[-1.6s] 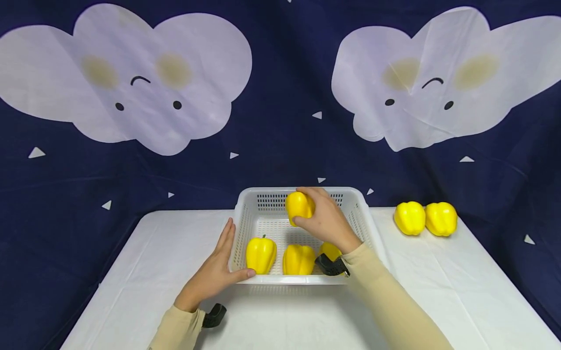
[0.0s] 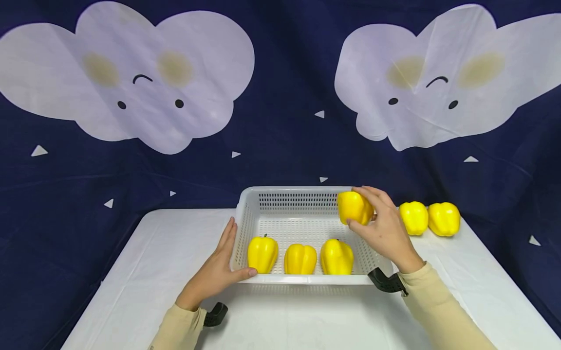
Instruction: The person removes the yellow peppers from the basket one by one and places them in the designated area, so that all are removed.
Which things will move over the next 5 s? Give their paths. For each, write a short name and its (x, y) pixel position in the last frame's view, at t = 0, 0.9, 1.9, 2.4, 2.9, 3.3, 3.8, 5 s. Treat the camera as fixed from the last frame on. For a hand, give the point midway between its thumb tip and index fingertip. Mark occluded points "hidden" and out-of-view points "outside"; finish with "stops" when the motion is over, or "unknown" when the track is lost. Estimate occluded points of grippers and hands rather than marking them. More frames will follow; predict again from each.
yellow bell pepper: (354, 208) (380, 205) (391, 208) (387, 210) (384, 213) stops
right hand: (353, 206) (380, 202) (391, 205) (386, 206) (383, 209) (382, 211) (381, 212) (391, 210)

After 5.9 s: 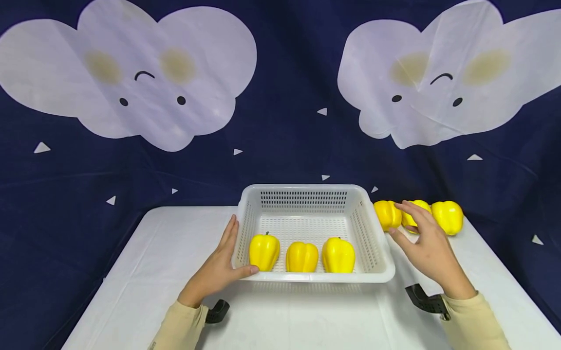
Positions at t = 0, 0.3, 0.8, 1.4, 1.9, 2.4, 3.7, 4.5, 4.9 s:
yellow bell pepper: (338, 256) (338, 256) (338, 256) (338, 256) (338, 256) (336, 255) (338, 244) (354, 235) (371, 233)
right hand: (393, 219) (377, 227) (351, 232) (340, 233) (337, 241) (332, 250) (338, 237) (354, 229) (374, 228)

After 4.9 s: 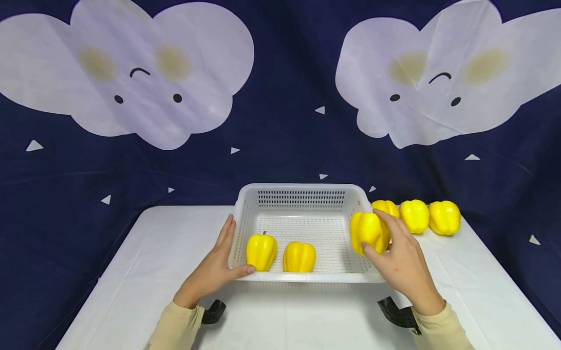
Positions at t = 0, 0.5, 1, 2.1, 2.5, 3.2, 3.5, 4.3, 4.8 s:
yellow bell pepper: (369, 233) (387, 232) (407, 233) (439, 238) (447, 239) (457, 242) (458, 246) (459, 250) (461, 251)
right hand: (372, 228) (390, 225) (411, 227) (443, 232) (451, 233) (459, 233) (460, 236) (462, 240) (466, 241)

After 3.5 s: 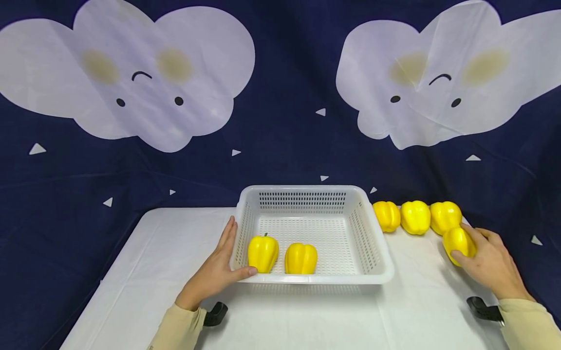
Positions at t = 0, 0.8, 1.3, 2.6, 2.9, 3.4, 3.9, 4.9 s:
yellow bell pepper: (460, 247) (461, 250) (463, 252) (464, 254) (470, 255) stops
right hand: (462, 236) (464, 240) (467, 242) (472, 244) (476, 237) (454, 228) (414, 231) (345, 236)

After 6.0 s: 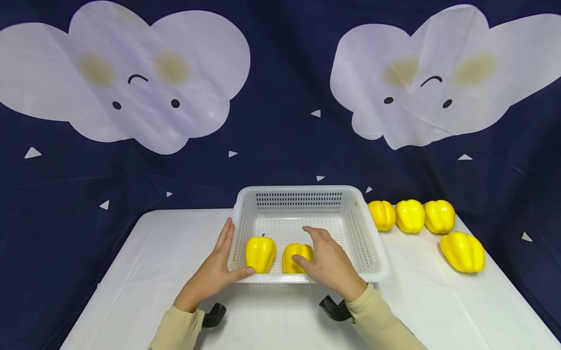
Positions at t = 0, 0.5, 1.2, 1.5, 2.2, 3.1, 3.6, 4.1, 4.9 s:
yellow bell pepper: (298, 259) (298, 259) (296, 258) (296, 258) (295, 253) (308, 245) (329, 243) (350, 239) (388, 241)
right hand: (300, 243) (292, 247) (289, 256) (289, 256) (290, 248) (305, 239) (326, 239) (350, 234) (389, 237)

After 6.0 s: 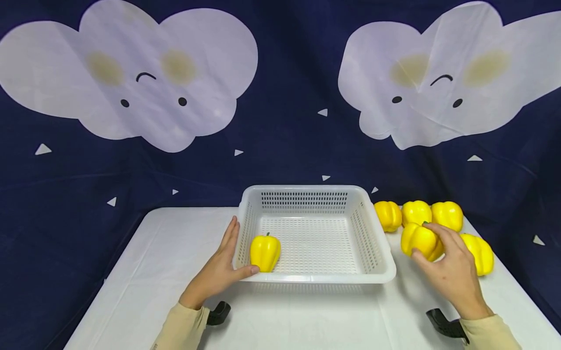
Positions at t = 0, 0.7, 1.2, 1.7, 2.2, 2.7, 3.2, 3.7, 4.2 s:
yellow bell pepper: (422, 242) (433, 243) (434, 245) (435, 249) stops

